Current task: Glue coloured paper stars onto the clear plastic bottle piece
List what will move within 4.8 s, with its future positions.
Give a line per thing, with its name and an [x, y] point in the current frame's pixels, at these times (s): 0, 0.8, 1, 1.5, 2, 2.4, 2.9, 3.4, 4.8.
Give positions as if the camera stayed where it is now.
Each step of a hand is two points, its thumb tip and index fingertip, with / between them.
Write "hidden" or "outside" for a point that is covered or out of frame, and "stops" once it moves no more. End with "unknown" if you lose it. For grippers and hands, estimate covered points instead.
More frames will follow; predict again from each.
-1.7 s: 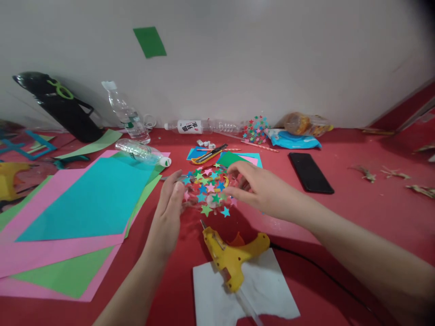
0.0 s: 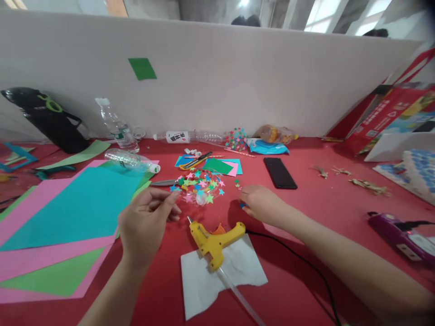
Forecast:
yellow hot glue gun: [213, 244] [213, 244] [213, 244] [209, 244] [228, 226] [235, 205] [235, 208] [235, 208] [235, 219]
blue paper star: [243, 206] [227, 210] [224, 216] [187, 198] [168, 188] [193, 199] [194, 201] [194, 200] [188, 203]
left hand: [179, 192]/[173, 199] [214, 218]/[213, 219] [222, 221]/[221, 224] [185, 201]/[184, 202] [167, 192]/[167, 192] [191, 203]/[192, 203] [192, 204]/[194, 208] [192, 204]/[195, 207] [183, 205]/[187, 211]
right hand: [246, 205]/[244, 207] [229, 211]/[225, 205] [228, 216]/[225, 212] [228, 244]/[220, 237] [225, 236]/[230, 228] [228, 218]/[232, 219] [226, 222]/[229, 221] [225, 223]/[229, 222] [224, 235]/[238, 233]

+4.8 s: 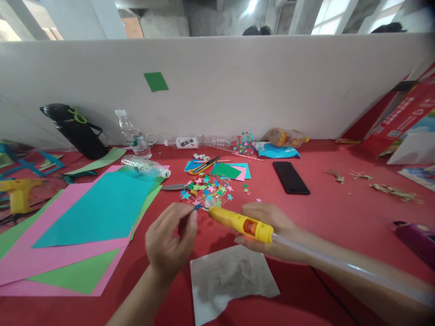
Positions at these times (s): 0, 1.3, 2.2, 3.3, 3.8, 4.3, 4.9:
yellow hot glue gun: [244, 225] [235, 247] stops
blue paper star: [198, 207] hidden [215, 209] hidden hidden hidden hidden
left hand: [193, 210]/[197, 215] [207, 212]/[210, 219] [206, 213]/[213, 206] [207, 212]/[214, 208] [207, 214]/[213, 209] [206, 211]/[212, 209] [208, 209]/[212, 210]
right hand: [233, 241]/[248, 239] [226, 204]/[224, 208] [222, 213]/[220, 214] [219, 209]/[217, 211] [217, 206]/[217, 210] stops

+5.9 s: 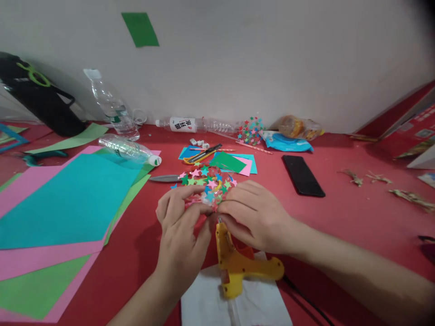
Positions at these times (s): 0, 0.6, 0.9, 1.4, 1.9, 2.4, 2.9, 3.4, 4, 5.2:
blue paper star: hidden hidden hidden hidden hidden hidden [213, 214] [211, 210] hidden [184, 214]
left hand: [206, 211]/[212, 212] [204, 211]/[211, 212] [204, 212]/[211, 214] [204, 210]/[211, 213] [204, 208]/[209, 212] [204, 210]/[210, 213] [204, 208]/[210, 207] [194, 202]/[201, 200] [187, 199]/[194, 198] [172, 186]/[174, 180]
right hand: [223, 213]/[220, 214] [223, 213]/[221, 215] [222, 213]/[220, 215] [222, 213]/[221, 216] [223, 214]/[221, 215] [222, 214]/[220, 215] [223, 211]/[220, 212] [224, 213]/[218, 212] [216, 215]/[208, 212] [258, 173]/[253, 174]

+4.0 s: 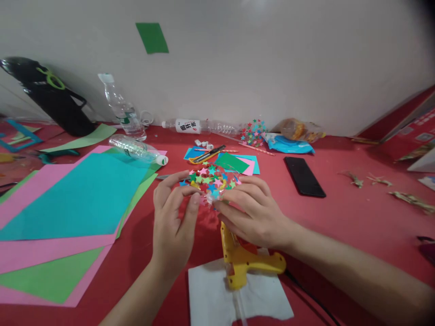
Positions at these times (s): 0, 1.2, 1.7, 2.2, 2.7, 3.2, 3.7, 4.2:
light green paper star: hidden [267, 192] [267, 192] [267, 192] [267, 192] [252, 198] [248, 199] [247, 202]
left hand: [196, 195]/[202, 194] [183, 182]/[183, 178] [202, 174]/[200, 174] [180, 176]/[177, 171] [178, 178]/[182, 178] [187, 189]/[194, 213] [182, 185]/[193, 207] [147, 169]/[164, 186]
right hand: [222, 211]/[215, 208] [261, 173]/[256, 174] [252, 187]/[248, 181] [261, 193]/[253, 192] [255, 194]/[251, 196] [248, 195]/[245, 196] [248, 196]/[245, 195] [250, 195]/[250, 196]

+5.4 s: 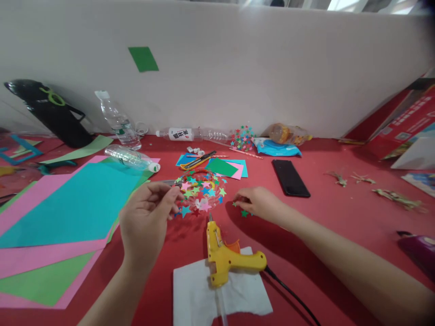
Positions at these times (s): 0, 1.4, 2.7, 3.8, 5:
yellow hot glue gun: [224, 257] [224, 257] [224, 257] [247, 218] [247, 218]
light green paper star: [235, 205] [228, 232] [205, 220] [188, 200] [188, 202]
left hand: [178, 187]/[173, 192] [230, 237]/[232, 246] [199, 219]/[206, 232] [187, 205]/[193, 213] [186, 206]/[193, 215]
right hand: [238, 204]/[234, 204] [229, 235]/[238, 234] [230, 242]/[231, 243] [235, 238]/[247, 238] [233, 239]/[238, 233]

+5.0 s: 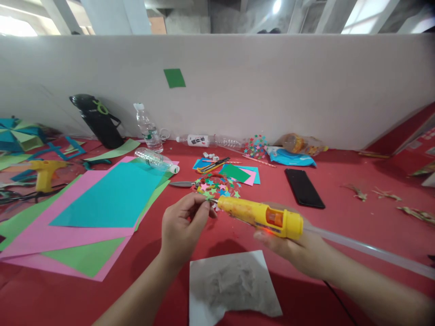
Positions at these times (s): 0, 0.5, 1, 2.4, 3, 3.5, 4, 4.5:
yellow hot glue gun: [262, 216] [262, 216] [259, 219] [237, 252] stops
blue paper star: [198, 205] [198, 205] [198, 205] [198, 205] [236, 200] stops
light green paper star: [208, 199] [208, 199] [206, 199] [238, 230] hidden hidden hidden hidden
left hand: [207, 202]/[212, 210] [206, 203]/[212, 210] [206, 204]/[211, 211] [236, 230]/[232, 239] [222, 209]/[226, 200] [225, 207]/[229, 203] [222, 209]/[232, 200] [222, 211]/[230, 205]
right hand: [249, 232]/[252, 230] [249, 231]/[250, 227] [250, 234]/[269, 240] [242, 229]/[240, 231] [241, 204]/[243, 211] [238, 208]/[239, 212] [238, 204]/[238, 211] [237, 208]/[237, 212]

